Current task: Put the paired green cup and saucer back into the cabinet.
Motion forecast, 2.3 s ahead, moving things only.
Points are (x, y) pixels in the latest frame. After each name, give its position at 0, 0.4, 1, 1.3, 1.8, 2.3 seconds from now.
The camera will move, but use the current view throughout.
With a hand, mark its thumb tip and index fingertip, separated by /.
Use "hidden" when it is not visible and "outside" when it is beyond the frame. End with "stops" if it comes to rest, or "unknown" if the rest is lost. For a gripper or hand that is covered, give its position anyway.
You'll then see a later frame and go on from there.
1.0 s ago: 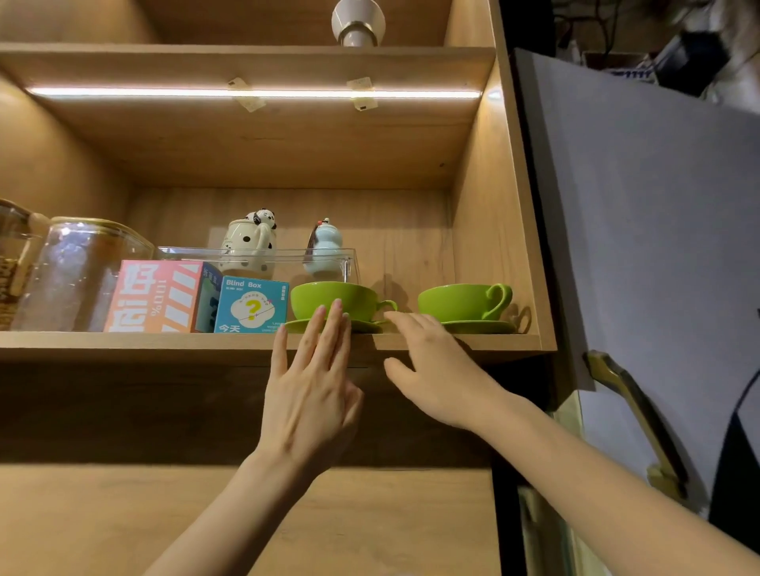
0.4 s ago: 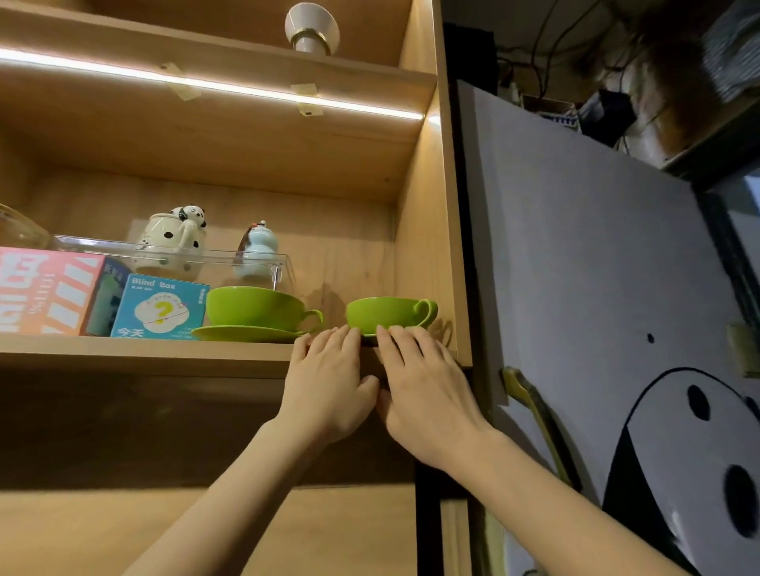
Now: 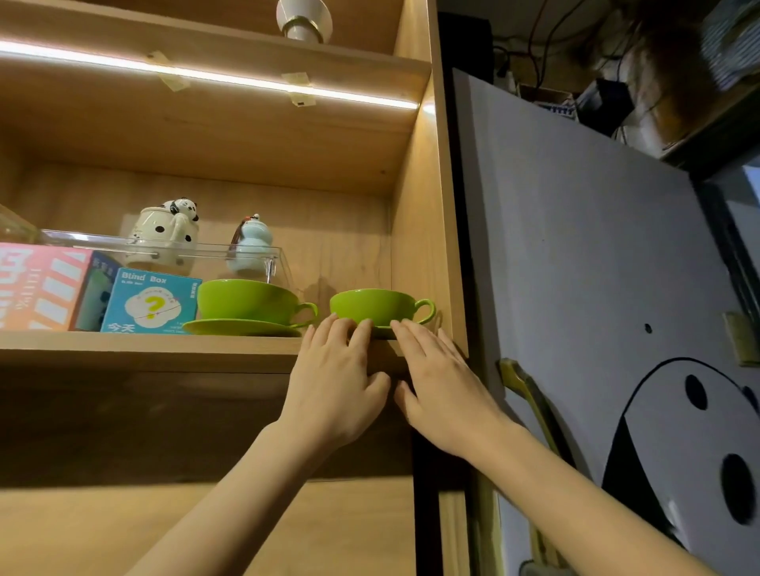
left hand: (385, 361)/(374, 301) (401, 375)/(387, 302) (281, 380)/(248, 305) (274, 385)/(258, 312) (271, 386)/(258, 312) (264, 350)/(254, 291)
right hand: (392, 370)/(386, 305) (401, 374)/(401, 309) (395, 373)/(396, 306) (394, 371)/(393, 309) (395, 368)/(394, 312) (398, 380)/(398, 315)

